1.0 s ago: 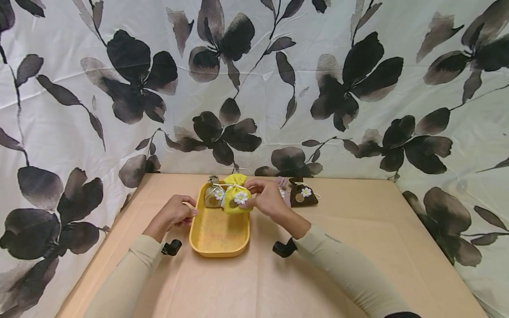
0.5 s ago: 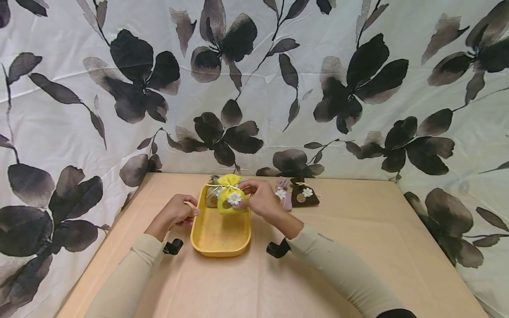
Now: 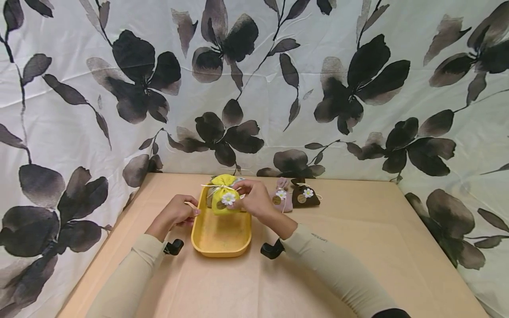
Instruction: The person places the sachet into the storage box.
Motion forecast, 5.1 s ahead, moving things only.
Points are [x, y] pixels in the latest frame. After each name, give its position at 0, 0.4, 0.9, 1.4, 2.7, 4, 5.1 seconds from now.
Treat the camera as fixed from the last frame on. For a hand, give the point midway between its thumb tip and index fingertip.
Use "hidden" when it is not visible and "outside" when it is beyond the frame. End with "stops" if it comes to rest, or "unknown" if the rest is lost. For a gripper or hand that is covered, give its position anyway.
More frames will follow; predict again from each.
yellow sachet: [224, 196] [216, 198] [211, 198] [208, 193] [209, 195] [210, 200] [214, 204]
right hand: [236, 199] [228, 202] [222, 200] [218, 195] [218, 197] [220, 200] [232, 192]

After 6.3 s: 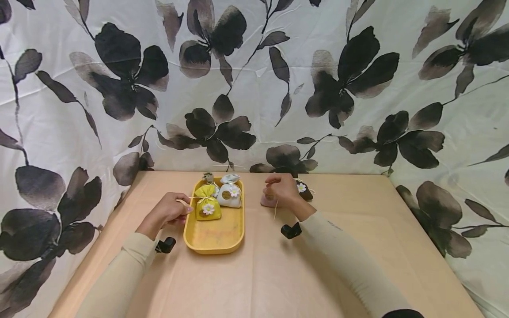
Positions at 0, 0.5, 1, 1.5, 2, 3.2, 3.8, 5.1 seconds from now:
pink sachet: [267, 199] [267, 199] [272, 194] [273, 195] [271, 195] [268, 189] [261, 188] [246, 192]
right hand: [271, 187] [283, 187] [282, 193] [282, 194] [282, 193] [275, 188] [267, 188] [254, 189]

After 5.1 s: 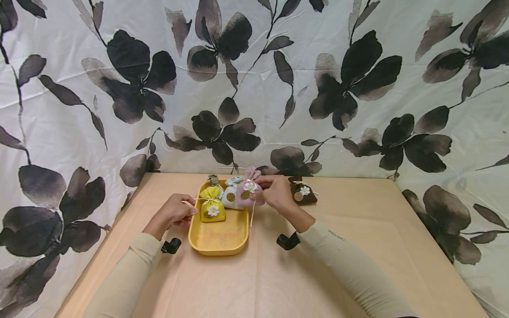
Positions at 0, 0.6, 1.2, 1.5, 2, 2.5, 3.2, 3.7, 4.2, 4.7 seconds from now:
pink sachet: [248, 191] [238, 193] [231, 198] [229, 199] [227, 200] [227, 201] [229, 202] [229, 204] [230, 205] [232, 209]
right hand: [258, 190] [247, 195] [241, 199] [239, 201] [236, 201] [238, 203] [239, 203] [239, 205] [242, 206] [245, 205]

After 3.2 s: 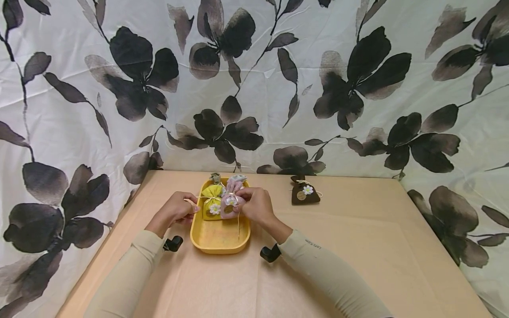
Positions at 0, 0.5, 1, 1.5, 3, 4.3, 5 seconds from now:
pink sachet: [231, 201] [232, 202] [232, 203] [229, 211] stops
right hand: [241, 202] [241, 204] [244, 205] [247, 204] [310, 185] [312, 192] [311, 192]

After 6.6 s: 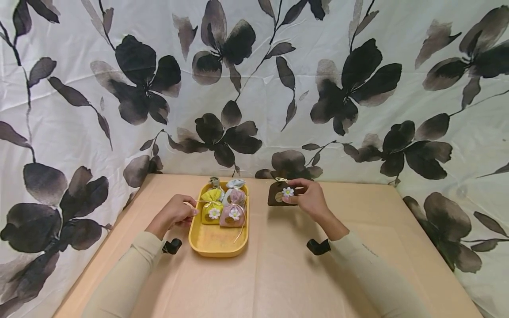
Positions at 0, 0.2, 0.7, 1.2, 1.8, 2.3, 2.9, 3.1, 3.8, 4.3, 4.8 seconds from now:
dark brown sachet: [282, 193] [278, 193] [269, 195] [258, 197] [242, 198] [231, 202] [222, 207] [218, 209] [210, 216] stops
right hand: [291, 191] [288, 192] [279, 195] [269, 197] [255, 200] [243, 203] [234, 209] [232, 211] [222, 219] [221, 221] [217, 217]

